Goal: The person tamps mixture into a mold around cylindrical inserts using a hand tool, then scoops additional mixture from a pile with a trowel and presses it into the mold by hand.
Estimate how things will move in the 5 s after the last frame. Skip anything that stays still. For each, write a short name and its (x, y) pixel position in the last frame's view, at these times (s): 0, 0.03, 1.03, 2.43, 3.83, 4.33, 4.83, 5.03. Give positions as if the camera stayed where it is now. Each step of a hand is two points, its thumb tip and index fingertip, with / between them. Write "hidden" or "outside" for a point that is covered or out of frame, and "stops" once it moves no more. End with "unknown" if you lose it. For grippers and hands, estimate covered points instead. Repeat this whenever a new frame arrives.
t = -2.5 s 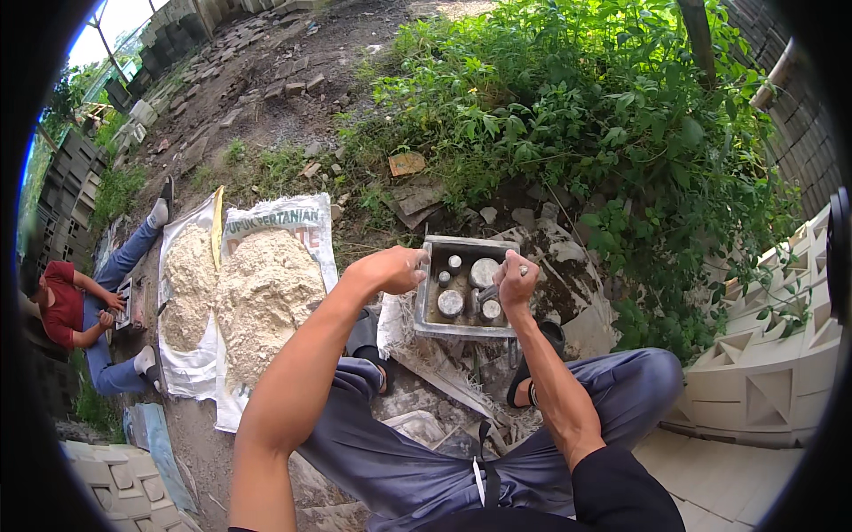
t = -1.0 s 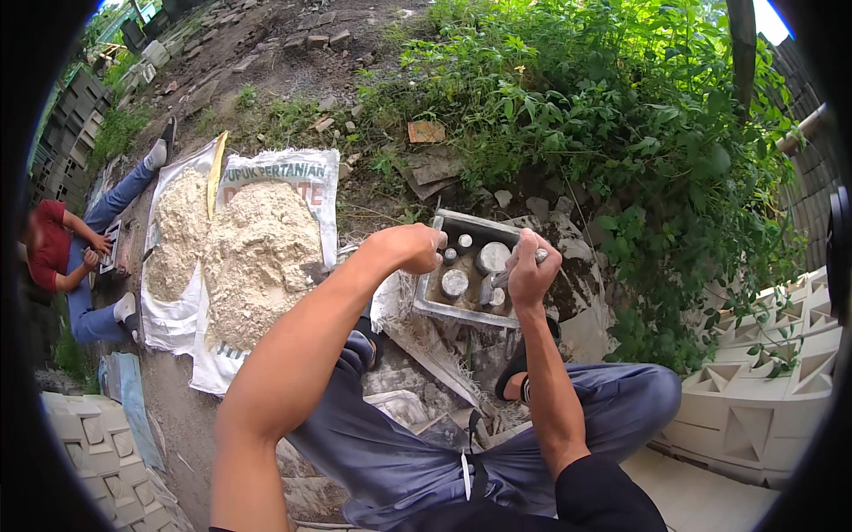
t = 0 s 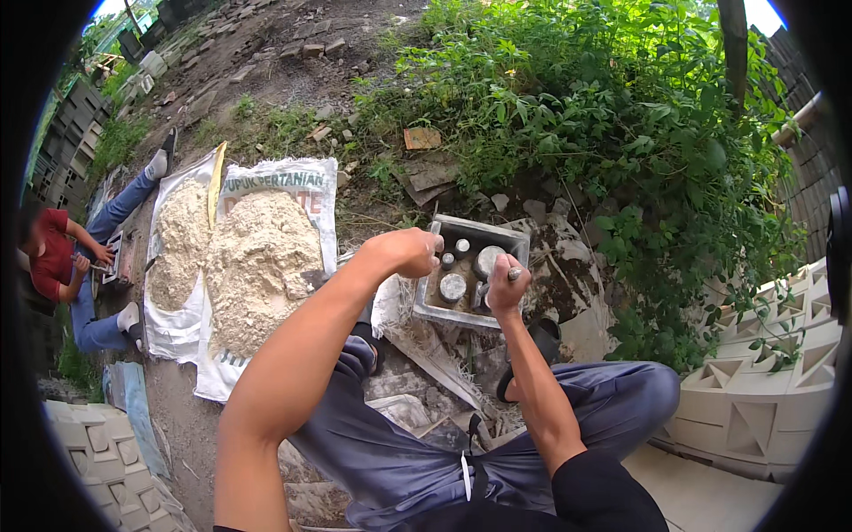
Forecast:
right hand: (504, 246)/(500, 270) (499, 249)/(495, 272) (523, 250)/(517, 270) (492, 265)/(491, 281) (498, 261)/(489, 281) (489, 266)/(488, 283) (489, 263)/(486, 283) (524, 244)/(521, 267)

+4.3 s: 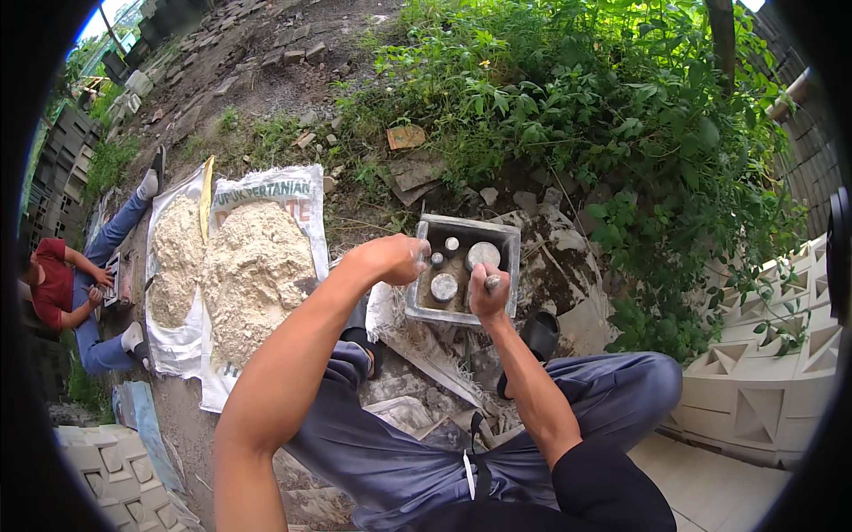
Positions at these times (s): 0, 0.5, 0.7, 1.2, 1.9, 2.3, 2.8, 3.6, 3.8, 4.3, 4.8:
metal tamping tool: (483, 287) (483, 286) (499, 278) (496, 278) (490, 279) (502, 270) (490, 273) (484, 278) (490, 275) (497, 267) (481, 255)
right hand: (479, 263)/(481, 280) (480, 260)/(479, 280) (515, 238)/(512, 262) (517, 238)/(509, 262) (506, 240)/(500, 264) (530, 231)/(523, 254) (488, 240)/(484, 265) (489, 242)/(486, 264) (494, 244)/(490, 267) (512, 229)/(501, 252) (481, 222)/(479, 246)

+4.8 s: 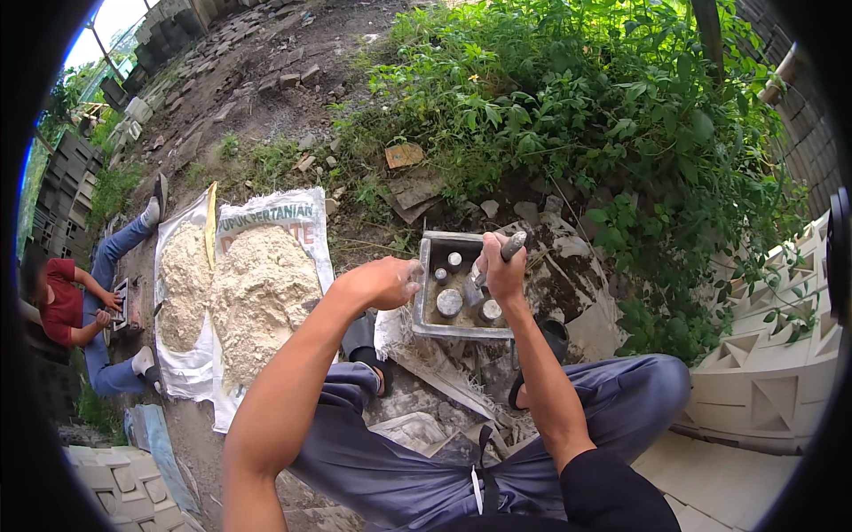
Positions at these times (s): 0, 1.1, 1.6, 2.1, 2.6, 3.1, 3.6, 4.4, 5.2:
metal tamping tool: (490, 269) (507, 277) (525, 282) (521, 279) (516, 278) (495, 283) (494, 267) (488, 285) (496, 296)
left hand: (419, 288)/(419, 272) (436, 280)/(437, 267) stops
right hand: (489, 236)/(487, 260) (508, 243)/(511, 267) (539, 249)/(537, 274) (527, 245)/(523, 264) (534, 243)/(526, 268) (509, 247)/(499, 271) (495, 236)/(492, 246) (481, 282)/(486, 274) (498, 288)/(503, 281)

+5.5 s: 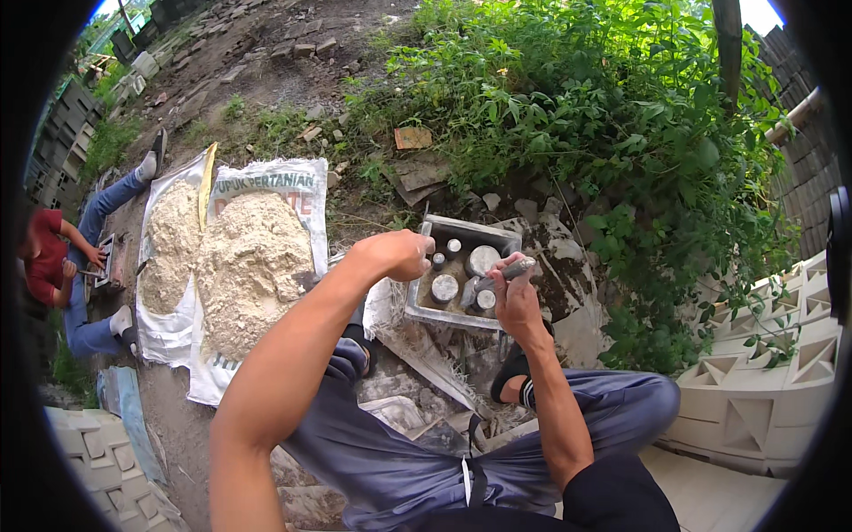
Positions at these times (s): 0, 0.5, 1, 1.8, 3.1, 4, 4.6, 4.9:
metal tamping tool: (493, 282) (489, 284) (485, 288) (491, 269) (478, 289) (536, 301) (502, 307) (522, 308)
left hand: (427, 266)/(428, 252) (429, 264)/(430, 252) (429, 267)/(429, 253) (427, 259)/(427, 246) (429, 260)/(430, 247) (439, 270)/(439, 256) (430, 285)/(428, 271) (435, 287)/(435, 272)
right hand: (498, 273)/(515, 255) (483, 280)/(496, 264) (477, 281)/(486, 270) (496, 258)/(505, 246) (475, 281)/(484, 277) (544, 288)/(539, 291) (498, 304)/(501, 302) (507, 306)/(511, 302)

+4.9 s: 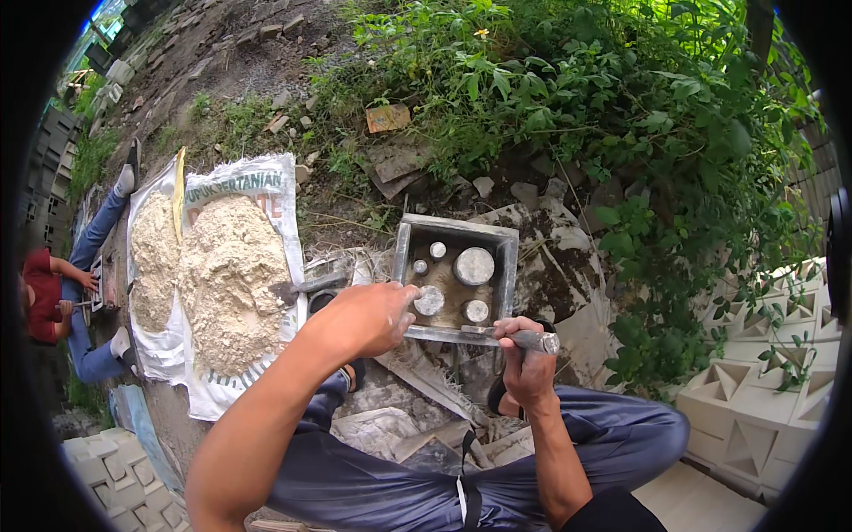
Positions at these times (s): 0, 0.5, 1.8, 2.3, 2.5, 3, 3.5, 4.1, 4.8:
metal tamping tool: (515, 338) (518, 330) (465, 315) (447, 320) (452, 318) (465, 340) (499, 334) (523, 335) (482, 326)
left hand: (409, 320)/(410, 297) (404, 318)/(405, 294) (465, 330)/(477, 313) (450, 329)/(460, 305) (418, 306)/(422, 288) (394, 280)/(388, 284) (398, 274)/(401, 283) (386, 280)/(388, 286) (393, 280)/(395, 284)
right hand: (498, 335)/(503, 331) (513, 324)/(514, 323) (452, 316)/(449, 314) (444, 316)/(444, 306) (447, 312)/(449, 309) (485, 306)/(478, 339) (522, 300)/(514, 332) (548, 306)/(536, 343) (500, 301)/(496, 334)

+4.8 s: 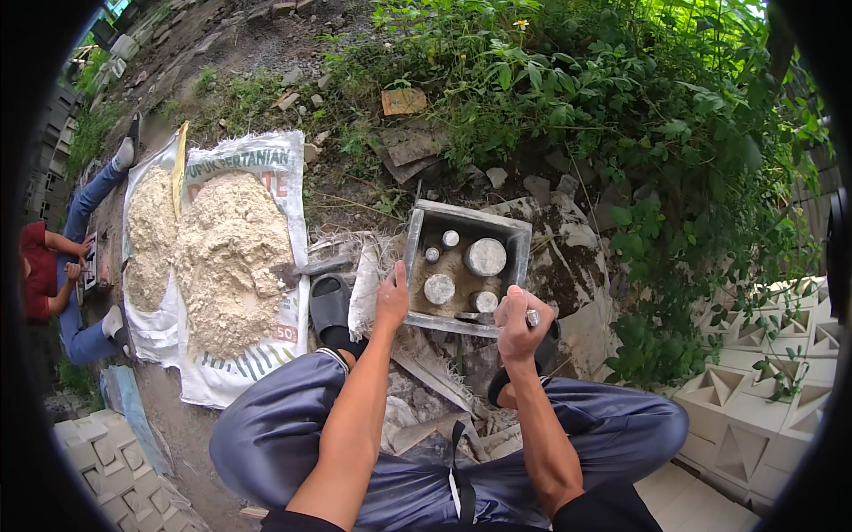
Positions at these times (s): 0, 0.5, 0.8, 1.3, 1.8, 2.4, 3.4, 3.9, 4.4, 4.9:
metal tamping tool: (498, 318) (485, 316) (500, 290) (346, 290) (359, 293) (363, 313) stops
small trowel: (305, 270) (305, 270) (305, 270) (305, 270) (305, 270) (302, 273) (279, 242) (268, 256) (246, 278) (336, 275)
left hand: (400, 265)/(401, 269) (400, 266)/(399, 267) (346, 262)/(341, 253) (299, 271)/(301, 275) (283, 299)/(281, 292) (273, 323)/(255, 308) (250, 270)/(247, 276) (214, 275)/(206, 277) (206, 291)/(226, 277) (242, 234)/(274, 228)
right hand: (519, 293)/(512, 326) (465, 295)/(469, 316) (472, 280)/(478, 298) (345, 314)/(364, 318) (372, 301)/(377, 299) (331, 270)/(319, 259) (297, 254)/(297, 238) (289, 265)/(284, 245) (268, 290)/(263, 266) (385, 305)/(388, 262)

